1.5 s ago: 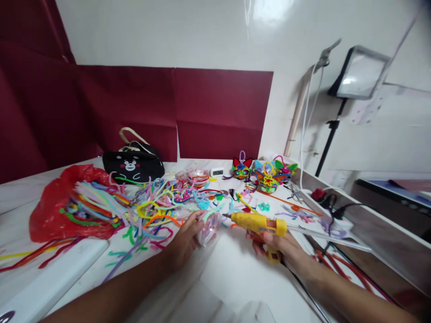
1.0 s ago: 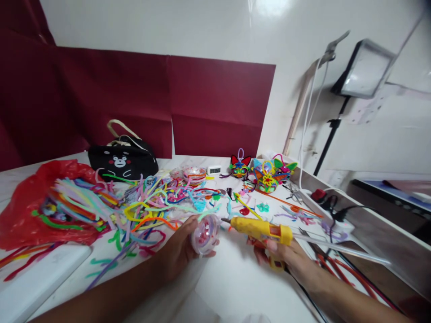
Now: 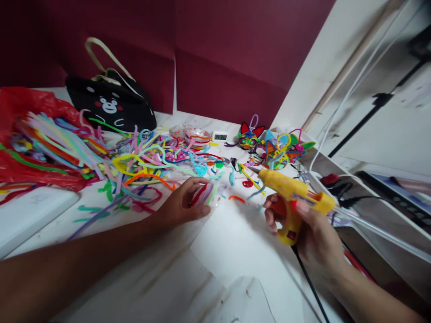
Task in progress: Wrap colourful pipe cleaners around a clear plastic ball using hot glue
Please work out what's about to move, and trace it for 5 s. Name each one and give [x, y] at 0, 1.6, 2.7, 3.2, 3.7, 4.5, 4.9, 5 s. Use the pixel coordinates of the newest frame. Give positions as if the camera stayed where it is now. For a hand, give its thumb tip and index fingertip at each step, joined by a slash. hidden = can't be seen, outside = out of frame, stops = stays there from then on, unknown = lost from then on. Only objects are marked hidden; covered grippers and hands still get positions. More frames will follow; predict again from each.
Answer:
clear plastic ball wrapped in pipe cleaners: [209, 194] [200, 170] [213, 189] stops
yellow hot glue gun: [294, 193] [333, 198] [283, 232] stops
left hand: [211, 208]/[210, 185] [202, 179]/[202, 153] [220, 207]/[215, 177] stops
right hand: [290, 206]/[270, 208] [347, 213]/[294, 209] [276, 252]/[263, 238] [273, 254]/[261, 234] [274, 249]/[265, 236] [274, 249]/[268, 237] stops

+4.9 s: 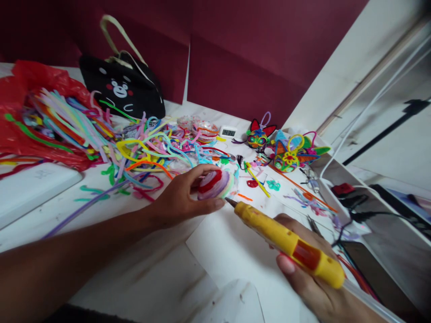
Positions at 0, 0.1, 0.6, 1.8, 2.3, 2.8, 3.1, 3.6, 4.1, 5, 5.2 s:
clear plastic ball wrapped in pipe cleaners: [215, 184] [216, 184] [215, 185] [215, 186] [216, 186] [216, 187] [217, 188] [213, 175] [207, 165] [193, 150] [195, 155]
yellow hot glue gun: [288, 242] [288, 243] [290, 240] [293, 236] [291, 242] [296, 232] [297, 227] [269, 212] [261, 220] [262, 237] [262, 237]
light blue pipe cleaner: hidden hidden hidden hidden hidden hidden hidden [226, 198] [226, 198] [207, 193] [235, 165]
left hand: [224, 203]/[219, 172] [224, 203]/[219, 172] [224, 204]/[219, 173] [224, 204]/[219, 173] [224, 204]/[219, 173] [223, 206]/[220, 175] [224, 207]/[222, 176] [221, 189]/[216, 164] [217, 174]/[207, 155] [201, 155]/[193, 143] [204, 161]/[195, 145]
right hand: [273, 261]/[267, 241] [274, 260]/[268, 241] [274, 255]/[269, 241] [279, 246]/[274, 242] [273, 255]/[273, 248] [284, 240]/[278, 243] [283, 236]/[277, 239] [265, 227]/[264, 219] [262, 230]/[265, 216] [220, 196]/[219, 199] [244, 173]/[247, 179]

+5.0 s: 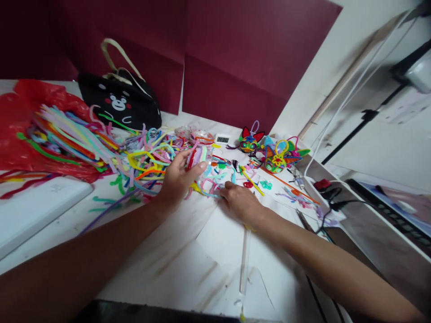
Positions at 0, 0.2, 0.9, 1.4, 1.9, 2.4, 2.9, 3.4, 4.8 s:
clear plastic ball wrapped in pipe cleaners: [199, 159] [201, 162] [224, 189] [225, 192] [225, 194] [222, 195] [221, 196] [220, 195] [226, 204]
light blue pipe cleaner: [213, 195] [236, 169] [306, 163] [299, 168] [297, 169] [299, 164] [297, 161] [297, 163] [279, 189]
left hand: [209, 162]/[197, 152] [211, 168]/[200, 154] [232, 203]/[225, 178] [233, 208]/[227, 182] [233, 209]/[227, 184] [231, 210]/[226, 185] [227, 207]/[225, 184] [225, 207]/[225, 185] [221, 219]/[233, 188]
right hand: [223, 197]/[222, 200] [243, 175]/[245, 181] [268, 196]/[271, 191] [265, 198]/[269, 192] [260, 199]/[265, 194] [257, 199]/[263, 194] [253, 200]/[258, 195] [253, 195]/[257, 192] [249, 203]/[252, 200]

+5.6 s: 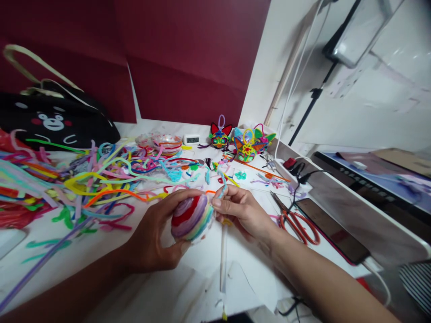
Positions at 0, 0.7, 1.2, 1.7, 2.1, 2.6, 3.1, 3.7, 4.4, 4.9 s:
clear plastic ball wrapped in pipe cleaners: [193, 218] [195, 229] [196, 224] [196, 213] [191, 214] stops
light blue pipe cleaner: [222, 191] [222, 195] [226, 193] [226, 193] [219, 197] [216, 195] [219, 200] [214, 197] [215, 192] [208, 200]
left hand: [190, 238]/[201, 194] [190, 255]/[203, 205] [189, 245]/[207, 202] [202, 232]/[202, 192] [201, 227]/[201, 197] [197, 228]/[201, 199] [201, 234]/[202, 201] [200, 226]/[199, 201] [197, 227]/[199, 201] [195, 232]/[200, 201]
right hand: [210, 204]/[218, 205] [216, 217]/[218, 205] [215, 214]/[221, 201] [208, 216]/[222, 204] [204, 219]/[217, 209] [206, 213]/[214, 211] [206, 219]/[218, 213] [205, 216]/[212, 214] [203, 214]/[214, 211] [206, 212]/[214, 207]

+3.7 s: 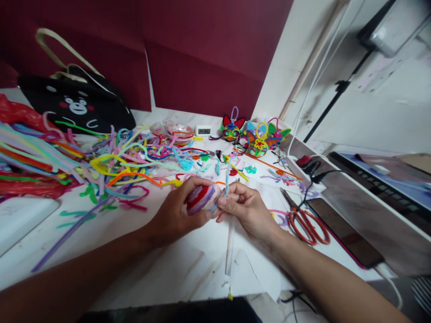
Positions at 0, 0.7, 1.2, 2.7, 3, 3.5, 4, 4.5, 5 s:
light blue pipe cleaner: [227, 185] [229, 180] [221, 187] [221, 180] [225, 162] [226, 164] [233, 180] [236, 174] [237, 175]
left hand: [212, 212]/[211, 188] [209, 213]/[211, 188] [206, 217]/[212, 188] [209, 210]/[208, 187] [208, 210]/[207, 189] [205, 209]/[208, 190] [203, 218]/[212, 195] stops

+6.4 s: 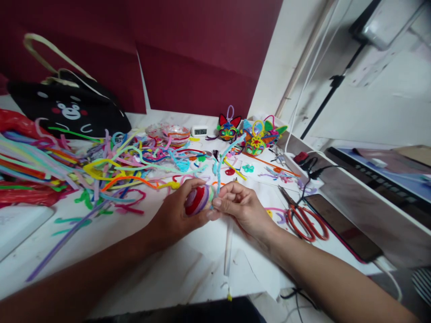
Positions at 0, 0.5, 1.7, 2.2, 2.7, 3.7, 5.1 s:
clear plastic ball wrapped in pipe cleaners: [201, 200] [198, 200] [198, 206] [199, 206] [201, 209] [197, 204] [198, 203]
light blue pipe cleaner: [220, 170] [222, 172] [232, 181] [232, 180] [233, 185] stops
left hand: [211, 213]/[207, 186] [207, 211]/[205, 188] [203, 218]/[210, 191] [200, 219]/[210, 191] [199, 224]/[214, 196] [202, 215]/[205, 187] [206, 216]/[206, 190]

